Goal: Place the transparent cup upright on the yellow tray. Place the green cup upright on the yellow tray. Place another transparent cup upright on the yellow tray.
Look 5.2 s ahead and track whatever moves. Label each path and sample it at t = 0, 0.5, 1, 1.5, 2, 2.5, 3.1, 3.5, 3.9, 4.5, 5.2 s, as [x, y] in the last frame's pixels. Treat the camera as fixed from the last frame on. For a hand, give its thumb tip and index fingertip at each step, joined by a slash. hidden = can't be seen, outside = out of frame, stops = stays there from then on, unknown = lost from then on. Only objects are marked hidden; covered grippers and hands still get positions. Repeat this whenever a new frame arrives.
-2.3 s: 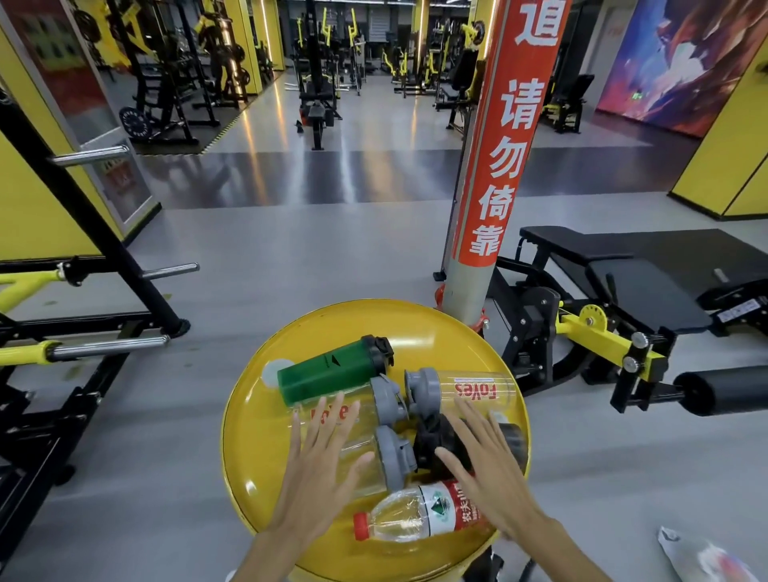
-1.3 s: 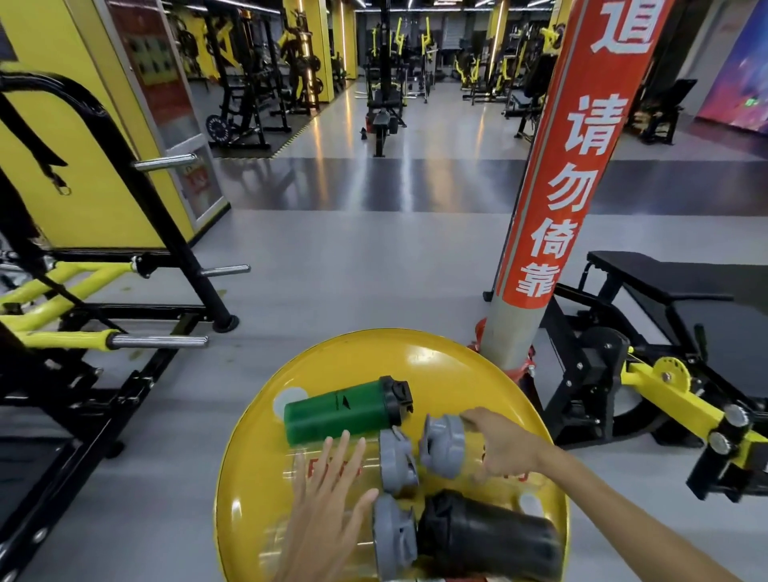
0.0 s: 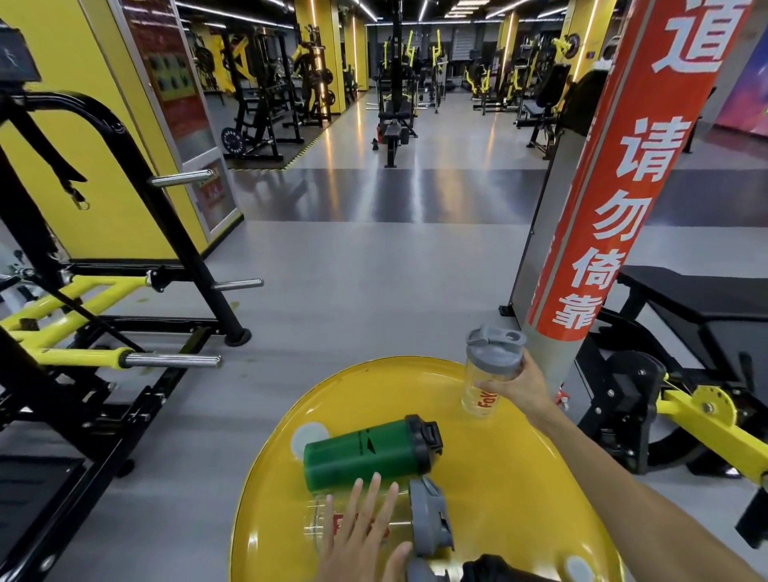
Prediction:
green shaker cup with black lid: [371, 452] [371, 452] [379, 445] [397, 453] [399, 467] [402, 398] [422, 362] stops
clear shaker cup with gray lid: [382, 520] [382, 520] [382, 520] [382, 520] [382, 520] [382, 520] [382, 520] [382, 520] [382, 520] [384, 531] [354, 462]
left hand: [411, 535]/[391, 469] [413, 533]/[395, 469] [401, 439]/[394, 393] [430, 466]/[410, 424] [439, 471]/[414, 427] [440, 393]/[415, 359] [461, 364]/[408, 332] [462, 365]/[409, 335] [418, 393]/[380, 362] [416, 534]/[398, 478] [384, 471]/[352, 421]
right hand: [477, 390]/[497, 352] [476, 400]/[501, 362] [501, 495]/[523, 444] [493, 484]/[512, 443] [488, 475]/[505, 442] [482, 451]/[498, 416] [497, 450]/[515, 416] [492, 456]/[509, 421] [461, 461]/[475, 422] [443, 476]/[447, 439] [456, 470]/[458, 438]

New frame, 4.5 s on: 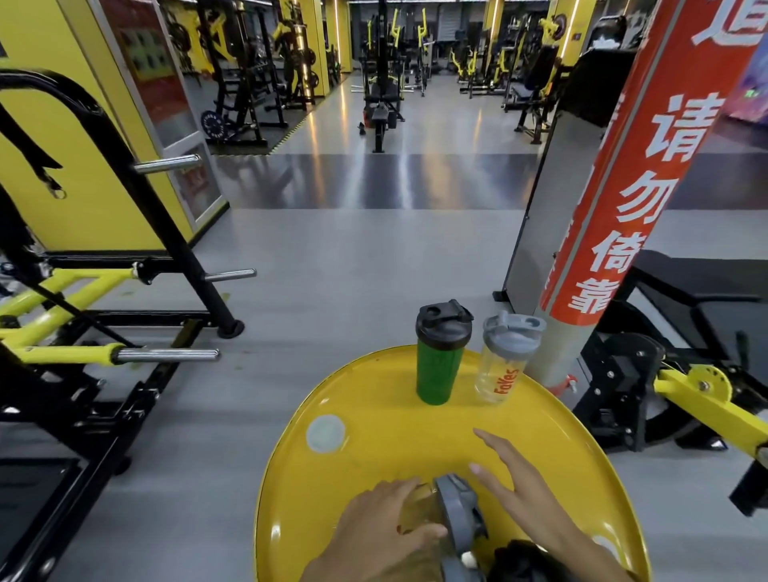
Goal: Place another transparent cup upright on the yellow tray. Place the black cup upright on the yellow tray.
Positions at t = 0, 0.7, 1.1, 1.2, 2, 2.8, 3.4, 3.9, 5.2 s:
clear shaker cup with gray lid: [414, 522] [383, 456] [372, 376] [374, 370] stops
black shaker cup: [534, 566] [534, 566] [534, 566] [534, 566] [534, 566] outside outside [547, 436] [521, 414]
clear shaker cup with gray lid: [446, 572] [446, 572] [446, 572] [446, 572] [446, 572] [446, 572] outside outside outside
left hand: [450, 524]/[423, 468] [415, 463]/[375, 413] [389, 391]/[365, 352] [389, 382]/[366, 345] [382, 387]/[363, 357] [402, 454]/[368, 394] outside/[449, 543] outside/[454, 558] outside/[450, 545]
right hand: [472, 466]/[472, 427] [485, 459]/[483, 426] [496, 457]/[495, 427] [498, 453]/[498, 426] [502, 466]/[498, 435] outside/[531, 529] outside/[531, 532] [548, 478]/[544, 415] [529, 450]/[523, 399]

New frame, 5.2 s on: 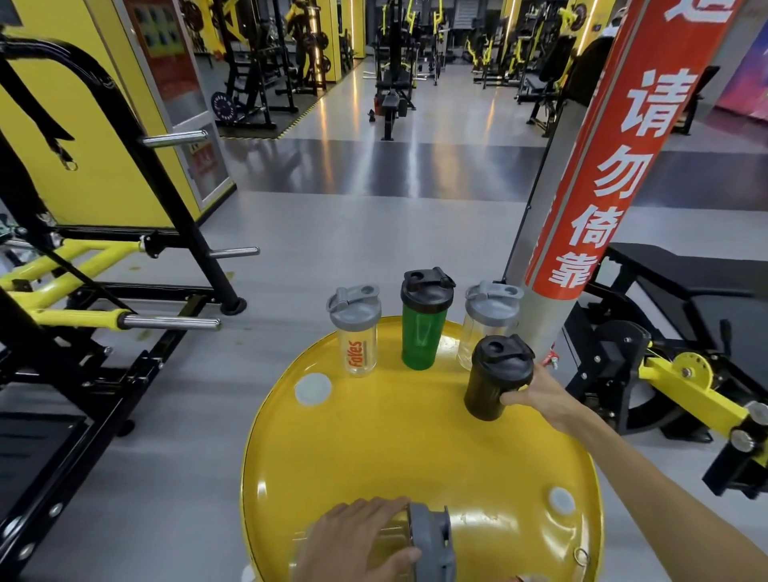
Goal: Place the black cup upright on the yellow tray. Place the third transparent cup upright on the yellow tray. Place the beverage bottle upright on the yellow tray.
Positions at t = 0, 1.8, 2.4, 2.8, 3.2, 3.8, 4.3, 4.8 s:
clear shaker cup with gray lid: [379, 548] [427, 370] stops
plastic beverage bottle with red cap: hidden hidden hidden hidden hidden [423, 523] [339, 393] [330, 381]
left hand: [416, 553]/[416, 480] [467, 383]/[407, 345] [458, 388]/[415, 355] [460, 391]/[415, 357] [460, 397]/[412, 356] [336, 410]/[315, 385] [281, 423]/[269, 399] [295, 427]/[287, 402]
right hand: [499, 408]/[498, 363] [540, 500]/[547, 444] [513, 497]/[512, 439] [503, 540]/[475, 490] unknown

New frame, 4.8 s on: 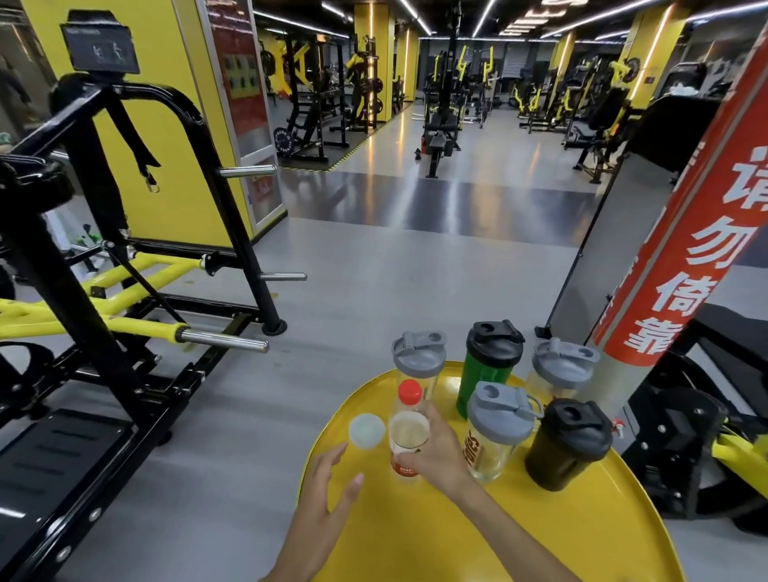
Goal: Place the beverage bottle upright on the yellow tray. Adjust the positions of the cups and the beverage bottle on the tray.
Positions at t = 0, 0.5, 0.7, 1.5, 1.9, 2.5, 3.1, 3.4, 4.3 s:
black shaker cup: [566, 444] [566, 444] [566, 444] [576, 444] [589, 448] [597, 443] stops
left hand: [361, 475]/[351, 445] [406, 478]/[385, 424] [413, 468]/[391, 407] [425, 472]/[409, 408] [429, 473]/[406, 417] [425, 466]/[403, 420] unknown
right hand: [396, 460]/[405, 412] [405, 482]/[428, 431] [495, 507]/[501, 497] [540, 453]/[588, 435] [547, 458]/[598, 438] [507, 504]/[535, 475] [464, 457]/[505, 414] [472, 464]/[512, 422] [477, 469]/[511, 427]

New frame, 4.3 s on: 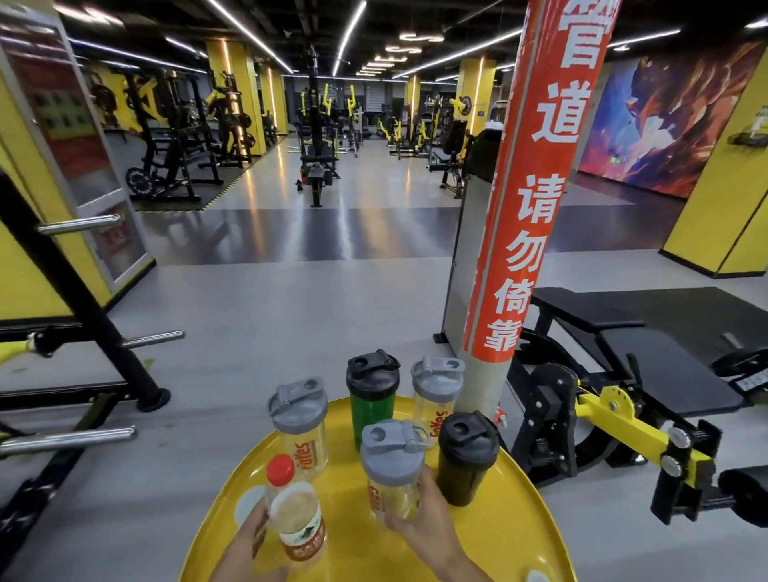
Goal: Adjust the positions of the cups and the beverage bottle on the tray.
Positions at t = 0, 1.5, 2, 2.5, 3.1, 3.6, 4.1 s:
clear shaker cup with gray lid: [302, 427] [285, 429] stops
clear shaker cup with gray lid: [392, 470] [389, 468] [389, 469] [389, 470] [385, 476] [380, 484] [388, 487]
left hand: [279, 549]/[253, 496] [289, 461]/[271, 401] [206, 441]/[202, 408] [232, 410]/[234, 383] [262, 439]/[279, 423] [314, 507]/[299, 457] [324, 530]/[300, 479]
right hand: [371, 515]/[400, 456] [380, 489]/[413, 433] [409, 432]/[404, 423] [418, 432]/[414, 420] [374, 493]/[362, 410] [350, 500]/[348, 400] [413, 460]/[351, 453]

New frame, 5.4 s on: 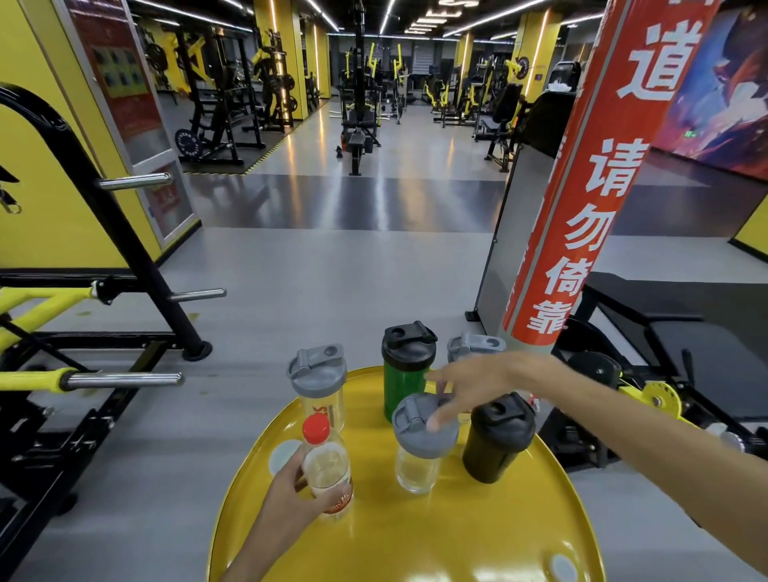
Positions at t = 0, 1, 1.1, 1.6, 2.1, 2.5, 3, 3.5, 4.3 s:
right hand: [426, 426]/[428, 383] [479, 442]/[502, 392] [476, 437]/[497, 385] [534, 423]/[468, 417] [513, 462]/[480, 401] [494, 448]/[502, 399] [509, 464]/[483, 395] [511, 469]/[496, 391] [373, 314]/[418, 318]

